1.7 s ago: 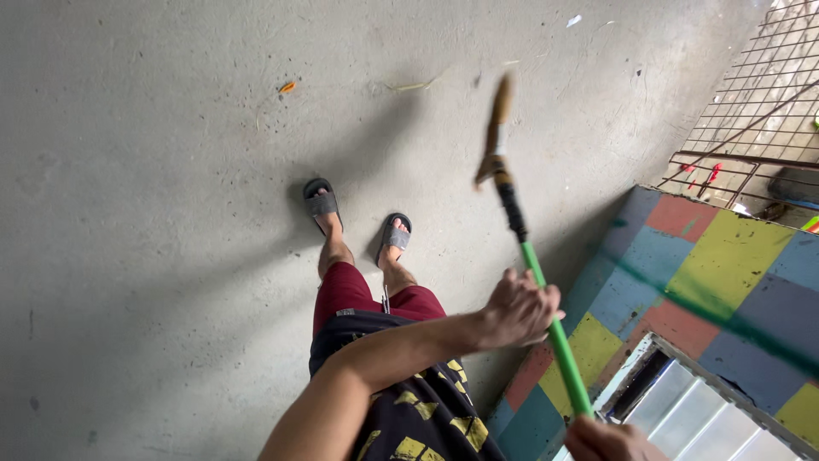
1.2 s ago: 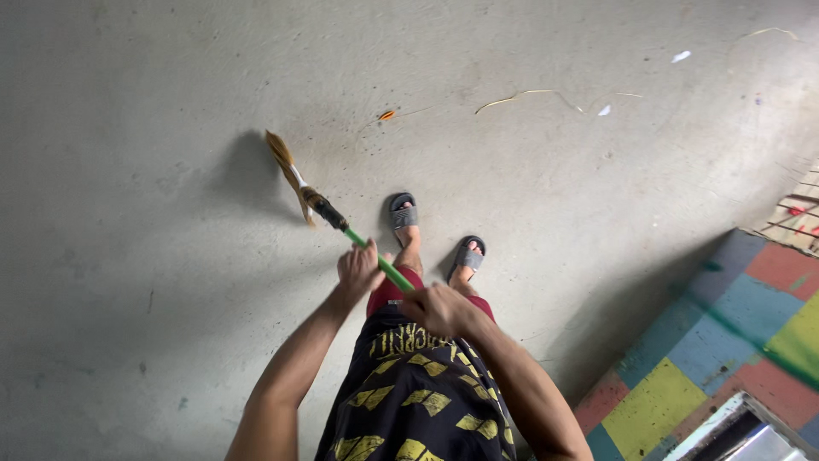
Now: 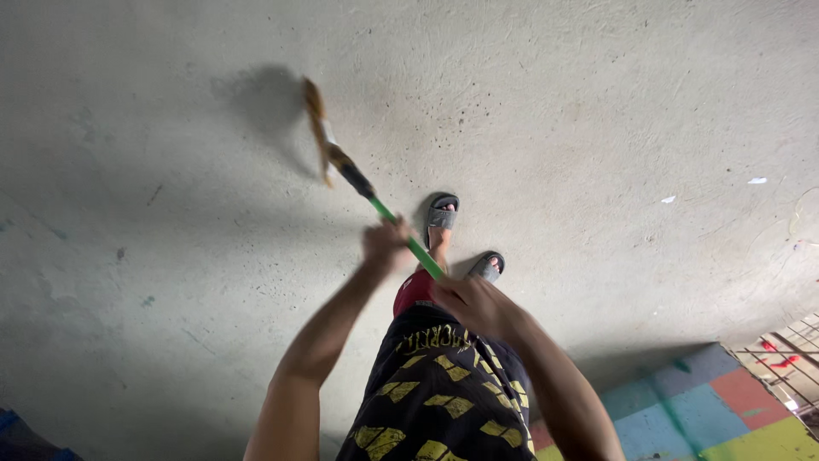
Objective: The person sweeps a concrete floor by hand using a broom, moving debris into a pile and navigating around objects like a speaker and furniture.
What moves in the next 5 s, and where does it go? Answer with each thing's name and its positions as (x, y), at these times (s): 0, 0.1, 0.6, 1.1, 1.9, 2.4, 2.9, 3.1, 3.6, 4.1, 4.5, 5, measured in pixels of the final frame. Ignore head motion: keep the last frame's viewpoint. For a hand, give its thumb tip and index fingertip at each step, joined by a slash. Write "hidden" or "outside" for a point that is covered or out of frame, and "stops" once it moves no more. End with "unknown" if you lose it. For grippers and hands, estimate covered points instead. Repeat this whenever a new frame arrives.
green-handled grass broom: (372, 199) (353, 179) (595, 233) (515, 215) outside outside outside outside outside outside outside outside
white paper scrap: (758, 181) (758, 181) (758, 181) (758, 181) (800, 189) outside outside outside (783, 264) stops
left hand: (419, 232)/(404, 229) (398, 212)/(378, 196) (597, 290)/(584, 276) (526, 255)/(513, 249) (770, 354)/(750, 339) (731, 180)/(710, 167) (789, 265)/(776, 253) outside (782, 74)/(764, 62) outside outside outside
right hand: (441, 298)/(444, 312) (413, 261)/(414, 271) (588, 354)/(585, 362) (573, 336)/(560, 339) outside outside outside outside outside outside outside outside

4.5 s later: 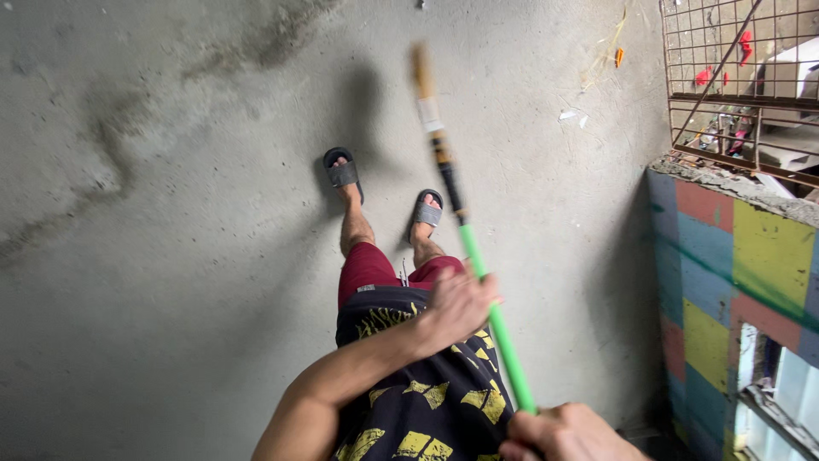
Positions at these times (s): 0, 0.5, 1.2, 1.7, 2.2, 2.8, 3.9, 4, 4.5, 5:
green-handled grass broom: (463, 224) (223, 161) (417, 118) (438, 77) (645, 67) (649, 1) (762, 20) (746, 36) (455, 205) outside
small orange plastic piece: (618, 56) (618, 56) (618, 56) (618, 56) (618, 56) (618, 56) (618, 56) (618, 56) (618, 56) (757, 71)
left hand: (506, 295)/(484, 287) (276, 209)/(267, 197) (422, 191)/(425, 180) (441, 124)/(422, 114) (610, 150)/(594, 139) (593, 74)/(593, 68) (664, 89)/(652, 77) (641, 109)/(634, 92) (399, 201)/(402, 200) outside
right hand: (503, 450)/(519, 444) (277, 214)/(283, 219) (412, 315)/(423, 326) (496, 143)/(489, 157) (659, 215)/(644, 231) (681, 73)/(655, 89) (742, 72)/(714, 98) (707, 109)/(682, 136) (377, 207)/(369, 196) outside

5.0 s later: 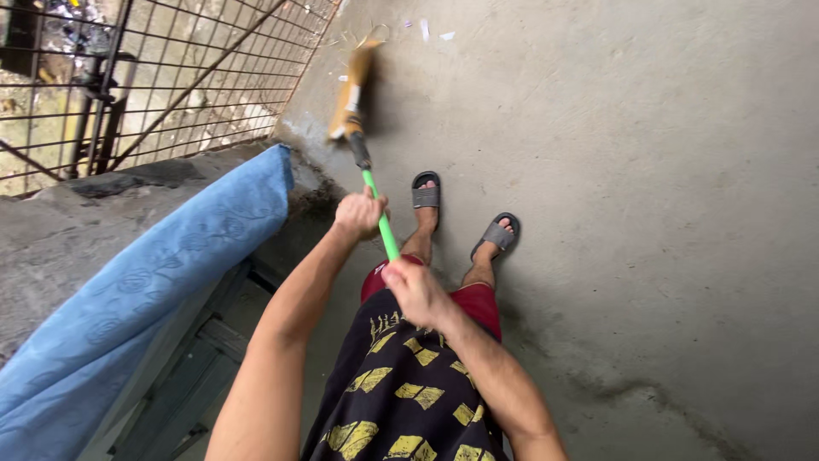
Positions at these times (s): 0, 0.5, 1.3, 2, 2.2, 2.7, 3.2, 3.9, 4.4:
green-handled grass broom: (366, 170) (528, 201) (452, 180) (348, 157) (375, 166) (601, 157) (498, 95) (600, 10) outside
small orange plastic piece: (371, 44) (321, 18) stops
left hand: (390, 214)/(383, 205) (536, 267)/(533, 261) (482, 248)/(479, 241) (372, 200)/(364, 194) (416, 217)/(403, 214) (585, 221)/(587, 216) (532, 151)/(521, 153) (575, 89)/(571, 87) outside
right hand: (388, 273)/(387, 279) (539, 370)/(539, 376) (535, 354)/(517, 344) (375, 254)/(378, 258) (463, 258)/(455, 280) (579, 284)/(573, 283) (632, 223)/(634, 233) (636, 113)/(641, 120) outside

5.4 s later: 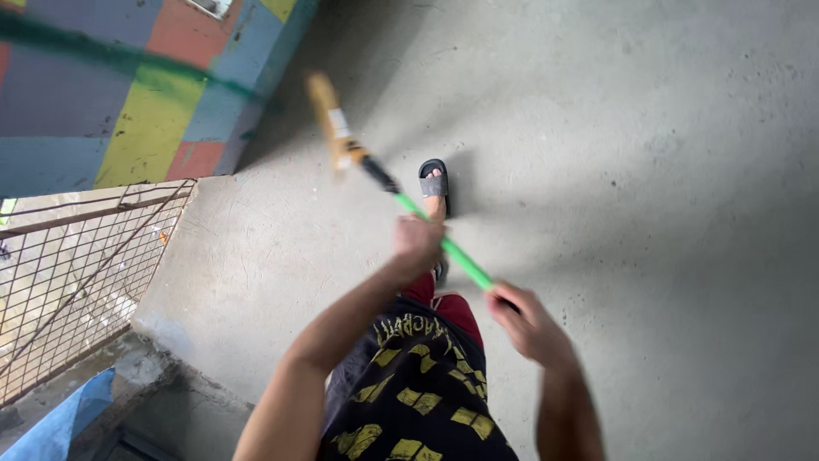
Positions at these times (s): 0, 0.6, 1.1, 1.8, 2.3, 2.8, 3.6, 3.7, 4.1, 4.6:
green-handled grass broom: (398, 195) (418, 92) outside outside outside (349, 5) (392, 5) (374, 26) (243, 217) (271, 162)
left hand: (439, 239)/(435, 229) (438, 161)/(443, 147) (555, 20)/(544, 18) outside outside (402, 52)/(402, 48) outside (425, 25)/(426, 23) (296, 194)/(295, 191) (308, 153)/(309, 151)
right hand: (493, 308)/(493, 314) (446, 183)/(448, 186) outside/(656, 10) outside outside (408, 35)/(415, 40) outside (447, 15)/(451, 24) (297, 194)/(299, 202) (355, 127)/(350, 128)

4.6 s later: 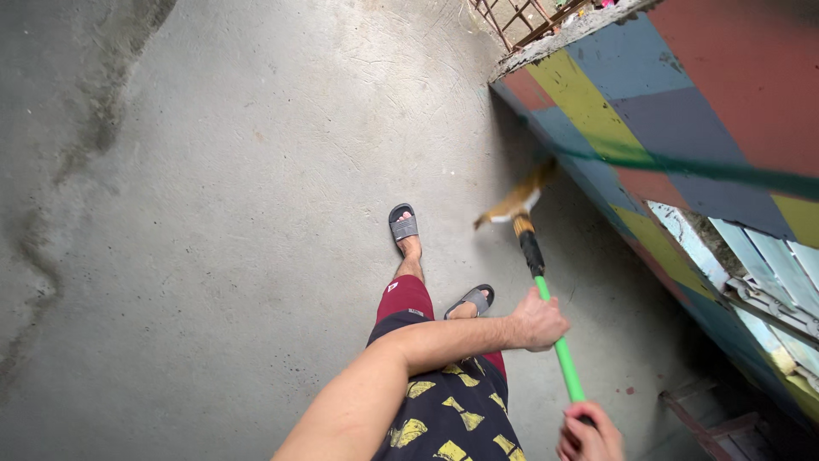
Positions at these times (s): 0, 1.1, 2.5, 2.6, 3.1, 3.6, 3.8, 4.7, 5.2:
green-handled grass broom: (539, 277) (300, 281) (242, 80) (286, 22) outside outside outside outside (200, 25)
left hand: (545, 332)/(544, 327) (358, 272)/(350, 286) (319, 117)/(311, 120) (360, 75)/(353, 73) (296, 48)/(288, 61) outside outside (409, 51)/(403, 53) (270, 102)/(264, 105)
right hand: (569, 418)/(569, 411) (372, 290)/(378, 294) (274, 83)/(291, 98) (317, 40)/(328, 56) (243, 20)/(284, 28) outside outside (350, 12)/(362, 38) (247, 80)/(267, 104)

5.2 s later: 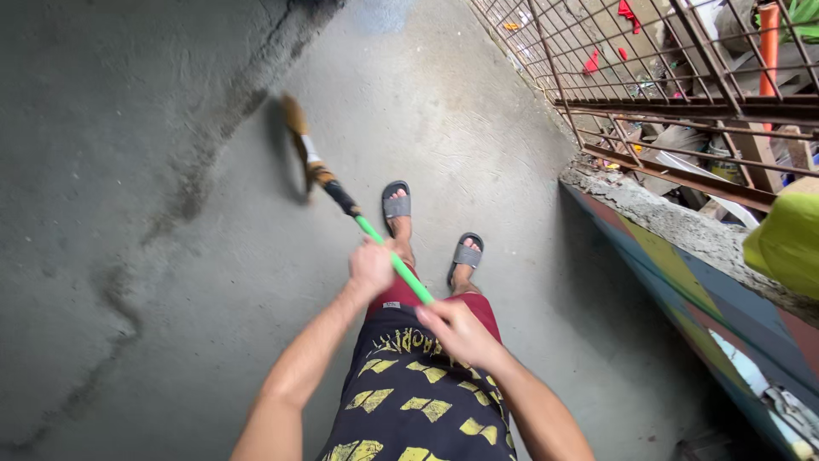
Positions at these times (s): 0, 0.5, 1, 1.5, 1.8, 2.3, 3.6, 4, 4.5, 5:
green-handled grass broom: (357, 216) (580, 274) (427, 379) (354, 367) (492, 361) (555, 365) (527, 263) (488, 231) (418, 242) (402, 257)
left hand: (397, 259)/(391, 260) (588, 321)/(590, 309) (469, 407)/(454, 401) (389, 360)/(397, 356) (521, 404)/(513, 385) (551, 390)/(552, 383) (488, 319)/(493, 311) (470, 266)/(474, 262) (461, 311)/(443, 306) (461, 272)/(453, 265)
right hand: (426, 317)/(438, 332) (612, 389)/(612, 409) outside (406, 436)/(408, 432) outside (565, 445)/(557, 454) (485, 413)/(477, 418) (461, 295)/(456, 305) (481, 405)/(488, 423) (473, 309)/(481, 318)

